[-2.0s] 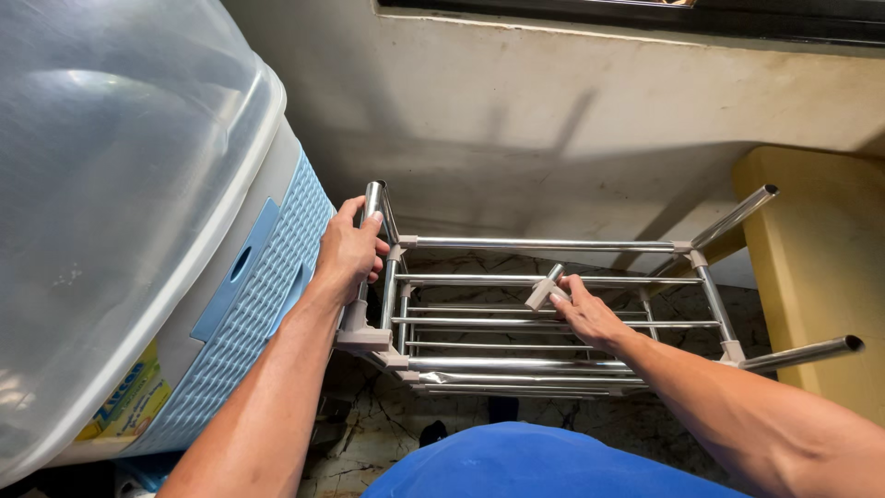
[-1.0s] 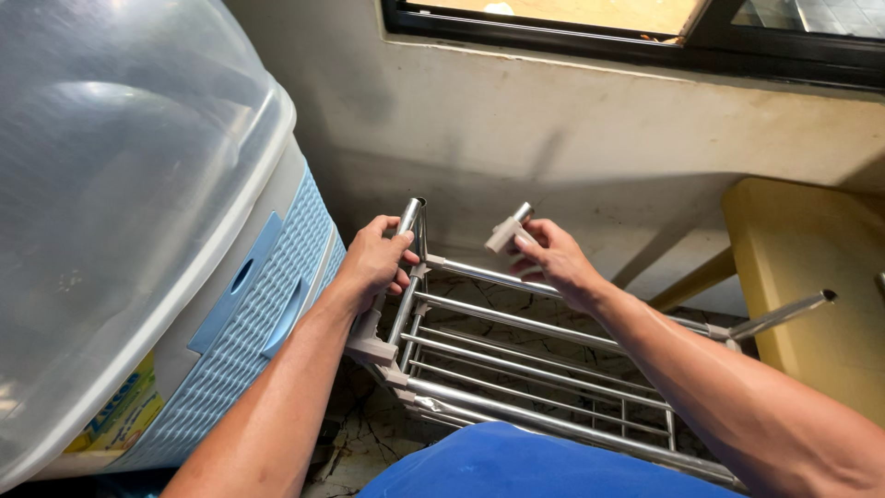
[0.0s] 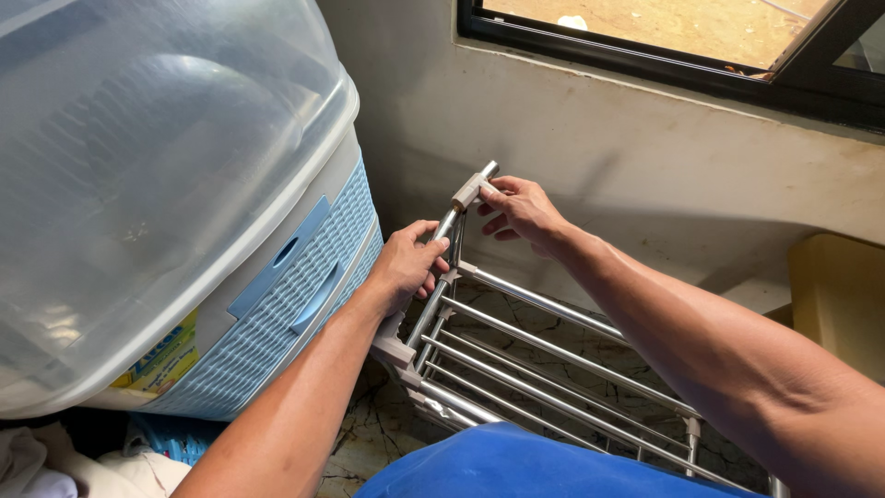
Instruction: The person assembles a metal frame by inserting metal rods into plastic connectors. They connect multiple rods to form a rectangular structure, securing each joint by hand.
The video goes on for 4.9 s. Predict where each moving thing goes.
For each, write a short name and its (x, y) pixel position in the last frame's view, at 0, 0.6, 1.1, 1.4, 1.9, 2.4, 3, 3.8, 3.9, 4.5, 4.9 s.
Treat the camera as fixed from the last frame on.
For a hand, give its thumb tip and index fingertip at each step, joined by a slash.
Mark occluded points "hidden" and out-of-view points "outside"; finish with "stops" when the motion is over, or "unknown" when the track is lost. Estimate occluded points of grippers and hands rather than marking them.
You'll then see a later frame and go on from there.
beige plastic connector with short metal stub: (473, 188) (470, 192) (468, 191) (466, 188) (475, 191) (487, 208) (473, 236) (466, 294) (465, 314) hidden hidden
metal rod with holes and beige corner connector: (426, 263) (427, 263) (425, 262) (426, 261) (424, 260) (427, 269) (422, 276) (423, 281) (421, 281) (422, 273) (400, 272)
left hand: (443, 241)/(444, 230) (445, 240)/(445, 230) (446, 243)/(442, 230) (445, 242)/(441, 233) (443, 243)/(440, 240) (433, 283)/(423, 280) (419, 313)/(404, 297) (420, 316)/(407, 312) (420, 315)/(405, 311) (419, 307)/(402, 313) (412, 295)/(391, 306)
right hand: (483, 186)/(480, 189) (479, 186)/(478, 200) (478, 186)/(476, 196) (478, 183)/(474, 187) (489, 189)/(482, 199) (505, 213)/(495, 216) (479, 260)/(478, 228) (488, 279)/(463, 290) (483, 290)/(468, 302) (390, 362)/(398, 358) (394, 358)/(412, 357)

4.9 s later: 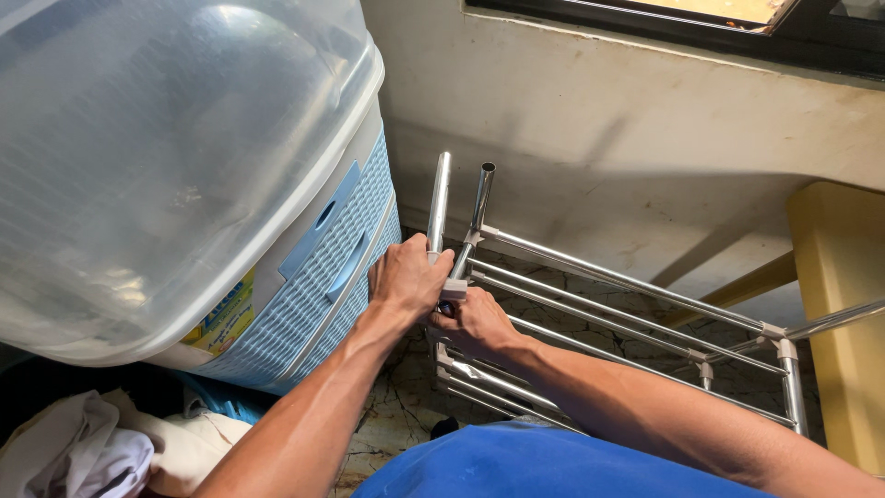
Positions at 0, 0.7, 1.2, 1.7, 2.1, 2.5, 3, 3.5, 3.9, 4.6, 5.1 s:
beige plastic connector with short metal stub: hidden hidden hidden hidden (484, 286) (506, 208) (539, 184) (563, 169) (568, 166) stops
metal rod with holes and beige corner connector: (436, 230) (462, 230) (480, 242) (421, 57) (438, 141) (438, 158) (460, 211) (490, 231) (492, 235) stops
left hand: (449, 251)/(428, 265) (465, 261)/(449, 264) (469, 278)/(457, 276) (422, 89)/(401, 124) (444, 174)/(430, 188) (447, 192)/(425, 205) (446, 240)/(449, 232) (469, 265)/(473, 256) (467, 269)/(473, 260) (476, 268)/(480, 264) (475, 259)/(483, 267)
right hand: (431, 317)/(447, 316) (427, 324)/(438, 318) (429, 329)/(436, 311) (424, 331)/(433, 320) (449, 266)/(451, 265) (504, 178)/(498, 184) (555, 151)/(540, 171) (579, 139)/(564, 156) (584, 144)/(577, 149) (592, 145)/(587, 137) (590, 148)/(583, 141)

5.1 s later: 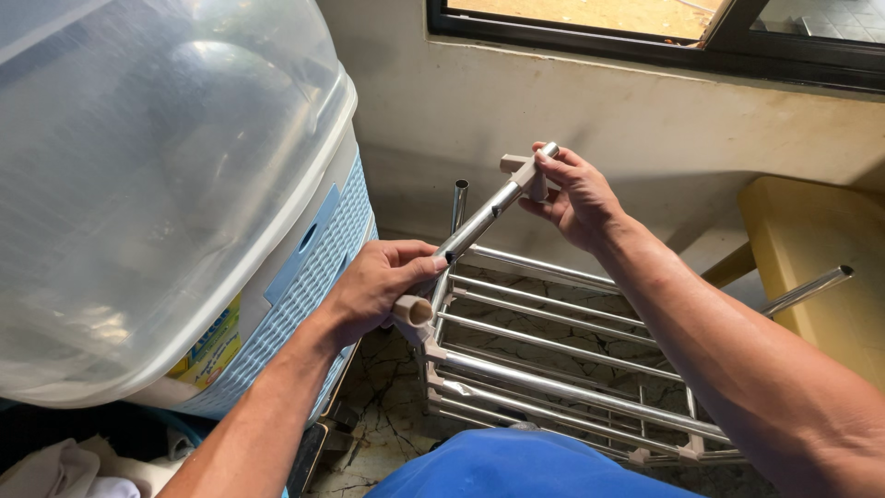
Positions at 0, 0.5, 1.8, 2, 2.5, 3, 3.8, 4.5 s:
beige plastic connector with short metal stub: (530, 172) (524, 190) (523, 198) (522, 201) (527, 204) (526, 196) (513, 179) (512, 168)
metal rod with holes and beige corner connector: (463, 239) (465, 251) (467, 262) (467, 264) (469, 267) (471, 264) (464, 253) (459, 255)
left hand: (443, 260)/(452, 269) (443, 280)/(446, 285) (456, 293)/(453, 281) (452, 294)/(447, 294) (453, 291)/(453, 308) (455, 295)/(452, 300) (451, 291)/(453, 296) (443, 302)/(454, 295)
right hand: (542, 153)/(536, 148) (525, 170)/(526, 169) (524, 179)/(529, 177) (523, 182)/(526, 180) (536, 174)/(532, 184) (540, 170)/(513, 182) (544, 154)/(501, 174) (545, 158)/(509, 148)

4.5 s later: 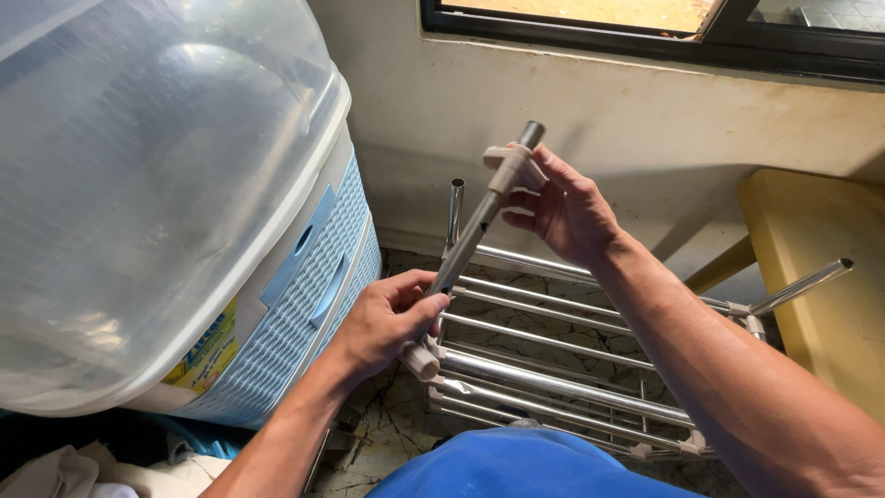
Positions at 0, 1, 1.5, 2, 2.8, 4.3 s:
beige plastic connector with short metal stub: (513, 165) (571, 217) (653, 220) (678, 219) (612, 211) (530, 177)
metal rod with holes and beige corner connector: (460, 253) (483, 263) (543, 269) (610, 306) (569, 295) (480, 253)
left hand: (445, 300)/(455, 293) (428, 286)/(429, 282) (507, 293)/(507, 282) (602, 335)/(575, 355) (563, 301)/(565, 328) (459, 257)/(491, 268)
right hand: (547, 154)/(510, 144) (583, 198)/(573, 171) (707, 177)/(650, 174) (707, 191)/(656, 186) (633, 185)/(597, 216) (547, 160)/(537, 182)

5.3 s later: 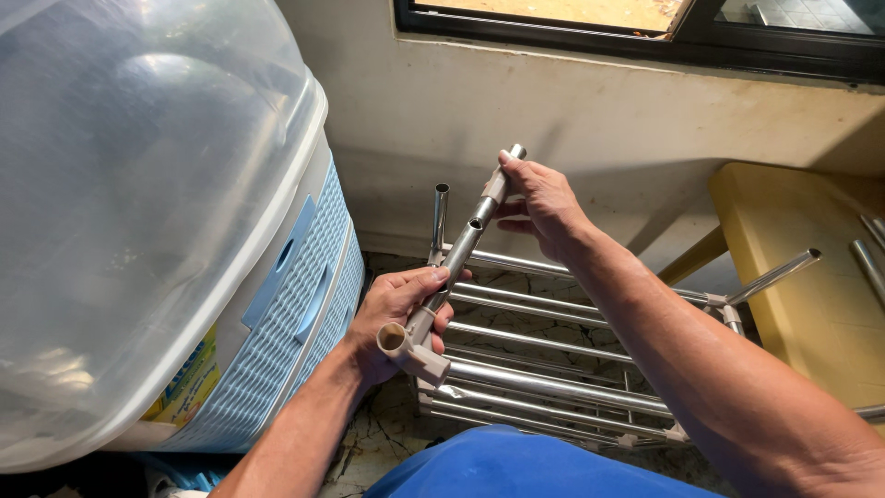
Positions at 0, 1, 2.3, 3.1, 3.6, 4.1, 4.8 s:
beige plastic connector with short metal stub: (499, 180) (514, 188) (571, 139) (528, 149) (540, 158) (522, 160) (506, 170)
metal rod with holes and beige corner connector: (451, 266) (461, 261) (476, 231) (449, 224) (453, 232) (449, 243) (462, 246)
left hand: (438, 271)/(466, 277) (444, 278)/(453, 273) (399, 224)/(449, 239) (408, 245)/(433, 234) (414, 264)/(433, 244) (419, 283)/(424, 253) (450, 299)/(438, 265)
right hand: (505, 154)/(495, 182) (520, 161)/(516, 189) (528, 137)/(524, 181) (565, 163)/(497, 192) (569, 133)/(541, 146) (544, 138)/(518, 159) (512, 151)/(507, 172)

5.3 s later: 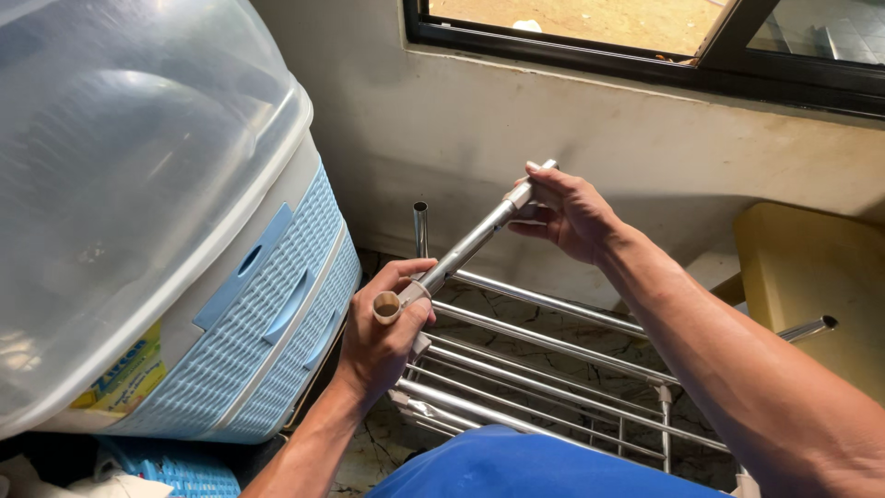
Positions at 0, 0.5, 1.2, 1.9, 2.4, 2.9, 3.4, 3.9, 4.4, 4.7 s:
beige plastic connector with short metal stub: (526, 191) (546, 177) (546, 190) (540, 205) (551, 200) (570, 177) (567, 179) (518, 152) (443, 190) (445, 198)
metal rod with holes and beige corner connector: (456, 257) (482, 249) (479, 250) (481, 260) (480, 252) (493, 249) (490, 254) (498, 287) (503, 318) (509, 326)
left hand: (424, 300)/(433, 268) (450, 287)/(465, 265) (444, 277)/(461, 259) (447, 301)/(454, 276) (447, 282)/(459, 258) (474, 283)/(475, 254) (475, 286)/(473, 259) (438, 211)/(456, 227) (455, 182)/(463, 179) (461, 198)/(462, 192)
right hand: (531, 165)/(528, 185) (557, 149)/(542, 166) (558, 164)/(543, 182) (548, 183)/(534, 202) (577, 168)/(537, 183) (530, 169)/(527, 200) (523, 175)/(525, 203) (480, 195)/(503, 218) (440, 250)/(458, 267) (443, 260)/(445, 273)

